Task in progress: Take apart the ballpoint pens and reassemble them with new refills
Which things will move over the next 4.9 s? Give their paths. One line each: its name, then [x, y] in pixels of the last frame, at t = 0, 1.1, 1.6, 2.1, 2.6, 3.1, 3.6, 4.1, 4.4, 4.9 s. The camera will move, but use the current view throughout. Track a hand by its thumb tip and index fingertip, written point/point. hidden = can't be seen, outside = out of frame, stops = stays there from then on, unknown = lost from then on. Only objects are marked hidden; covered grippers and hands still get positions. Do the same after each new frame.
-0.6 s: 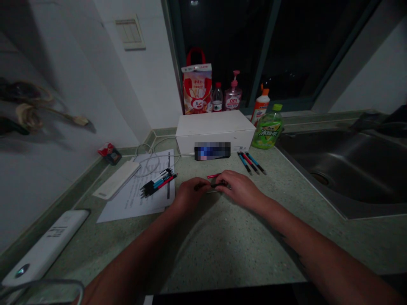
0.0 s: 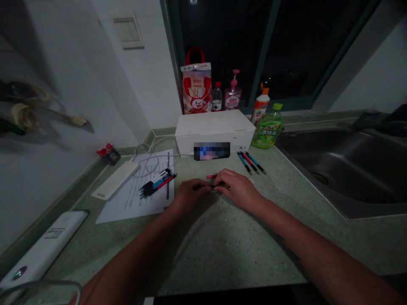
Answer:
black pen grip section: [215, 187] [212, 183] [213, 183] [211, 183] [213, 182] [210, 182] [212, 183] [209, 188] [218, 200] [220, 201]
left hand: [210, 188]/[210, 188] [209, 185]/[209, 184] [207, 185]/[208, 184] [207, 185]/[208, 183] [208, 184]/[208, 183] [207, 184]/[208, 182] [208, 184]/[208, 183] [210, 191]/[211, 189] [213, 201]/[214, 198] [199, 185]/[200, 187]

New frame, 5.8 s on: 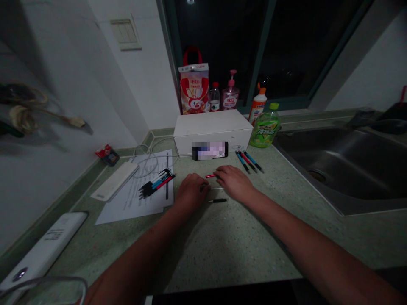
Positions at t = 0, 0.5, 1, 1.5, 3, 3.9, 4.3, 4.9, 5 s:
red ballpoint pen: [213, 175] [213, 180] [212, 182] [212, 182] [215, 180] [220, 170] [219, 172] [215, 180] [214, 180]
black pen grip section: [218, 201] [218, 201] [218, 201] [218, 201] [218, 201] [213, 189] [195, 173] [203, 180] [206, 181]
thin pen refill: [215, 188] [211, 188] [211, 188] [209, 188] [208, 180] [211, 170] [211, 171] hidden hidden
left hand: [207, 186]/[208, 185] [200, 182]/[203, 185] [202, 181]/[205, 183] [204, 181]/[206, 183] [203, 182]/[204, 181] [208, 192]/[211, 190] [193, 175]/[194, 173] [200, 180]/[204, 180] [201, 180]/[204, 181]
right hand: [219, 179]/[214, 175] [218, 180]/[219, 180] [216, 184]/[214, 183] [215, 185]/[212, 184] [218, 181]/[212, 179] [231, 176]/[217, 169] [233, 178]/[216, 170] [221, 182]/[209, 179] [217, 182]/[208, 179]

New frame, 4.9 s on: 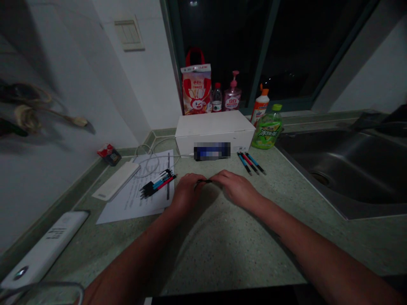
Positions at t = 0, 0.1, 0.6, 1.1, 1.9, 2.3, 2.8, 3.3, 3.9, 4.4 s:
red ballpoint pen: [217, 181] [216, 182] [216, 181] [217, 180] [216, 181] [216, 181] [216, 181] [216, 181] [223, 173] [223, 176]
black pen grip section: [204, 181] [207, 182] [207, 181] [207, 180] [207, 180] [207, 180] [207, 180] [207, 180] [210, 182] [215, 188]
left hand: [202, 181]/[206, 181] [202, 181]/[206, 182] [204, 180]/[204, 181] [204, 180]/[204, 179] [203, 179]/[203, 180] [203, 180]/[203, 180] [203, 181]/[203, 181] [202, 180]/[203, 179] [206, 185]/[205, 184] [213, 193]/[211, 192]
right hand: [223, 184]/[210, 180] [218, 184]/[210, 180] [216, 183]/[211, 182] [217, 182]/[211, 181] [218, 182]/[212, 181] [218, 182]/[212, 182] [218, 182]/[211, 181] [217, 182]/[211, 181] [223, 169]/[224, 163] [223, 168]/[222, 157]

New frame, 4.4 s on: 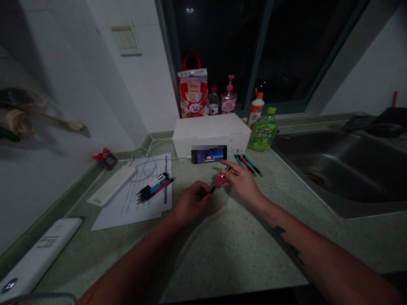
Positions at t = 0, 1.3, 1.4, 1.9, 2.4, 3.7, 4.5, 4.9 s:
red ballpoint pen: [221, 178] [253, 161] [252, 162] [253, 161] [252, 158] [257, 164] stops
red ballpoint pen: [162, 186] hidden hidden [170, 183] [173, 183] [214, 187] stops
left hand: [210, 195]/[209, 194] [179, 178]/[179, 172] [170, 179]/[170, 176] [163, 185]/[164, 186] [165, 184]/[167, 187] [201, 186]/[204, 186] stops
right hand: [220, 170]/[219, 159] [254, 163]/[254, 162] [253, 164]/[253, 163] [253, 165]/[255, 163] [250, 162]/[252, 158] [215, 186]/[212, 187] stops

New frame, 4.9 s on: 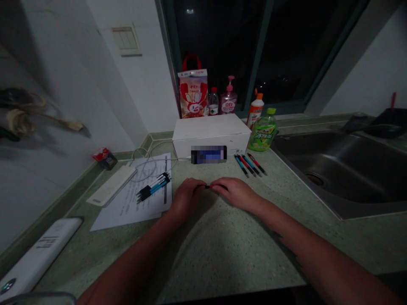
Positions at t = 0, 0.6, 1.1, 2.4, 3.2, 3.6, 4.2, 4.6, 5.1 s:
red ballpoint pen: [214, 186] [216, 185] [222, 179] [215, 180] stops
black pen grip section: [205, 187] [201, 188] [193, 187] [201, 191] [198, 190] [201, 190] [204, 190] [207, 185] [208, 184]
thin pen refill: hidden [209, 185] [202, 183] [210, 189] [214, 187] [218, 193] [215, 193] stops
left hand: [201, 186]/[205, 187] [203, 190]/[207, 187] [195, 189]/[197, 188] [203, 193]/[206, 190] [200, 190]/[203, 189] [203, 189]/[205, 189] [208, 192]/[210, 190] [203, 187]/[205, 184] [202, 185]/[204, 184]
right hand: [213, 188]/[212, 187] [214, 186]/[212, 187] [223, 180]/[217, 181] [212, 190]/[210, 188] [224, 184]/[223, 185] [230, 189]/[227, 191] [214, 192]/[212, 190] [216, 185]/[216, 187] [217, 182]/[216, 183]

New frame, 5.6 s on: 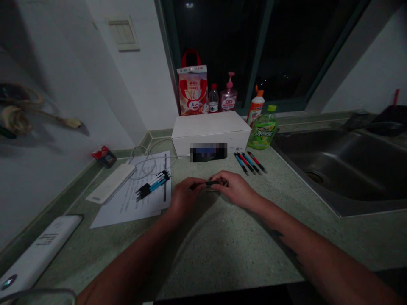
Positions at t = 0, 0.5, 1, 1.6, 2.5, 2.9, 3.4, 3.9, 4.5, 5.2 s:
black pen grip section: [211, 183] [211, 184] [210, 185] [217, 196] [215, 187] [210, 187] [212, 184] [209, 184] [209, 184] [215, 197]
left hand: [203, 185]/[205, 184] [204, 186]/[206, 184] [204, 186]/[206, 184] [200, 192]/[203, 191] [208, 190]/[209, 190] [206, 189]/[209, 188] [205, 187]/[206, 186] [205, 187]/[207, 185] [204, 186]/[206, 185] [207, 196]/[209, 195]
right hand: [212, 186]/[212, 184] [212, 186]/[211, 187] [213, 182]/[212, 188] [214, 204]/[213, 197] [214, 192]/[214, 188] [212, 188]/[210, 188] [211, 189]/[211, 182] [214, 185]/[212, 185] [214, 186]/[213, 185] [224, 189]/[223, 191]

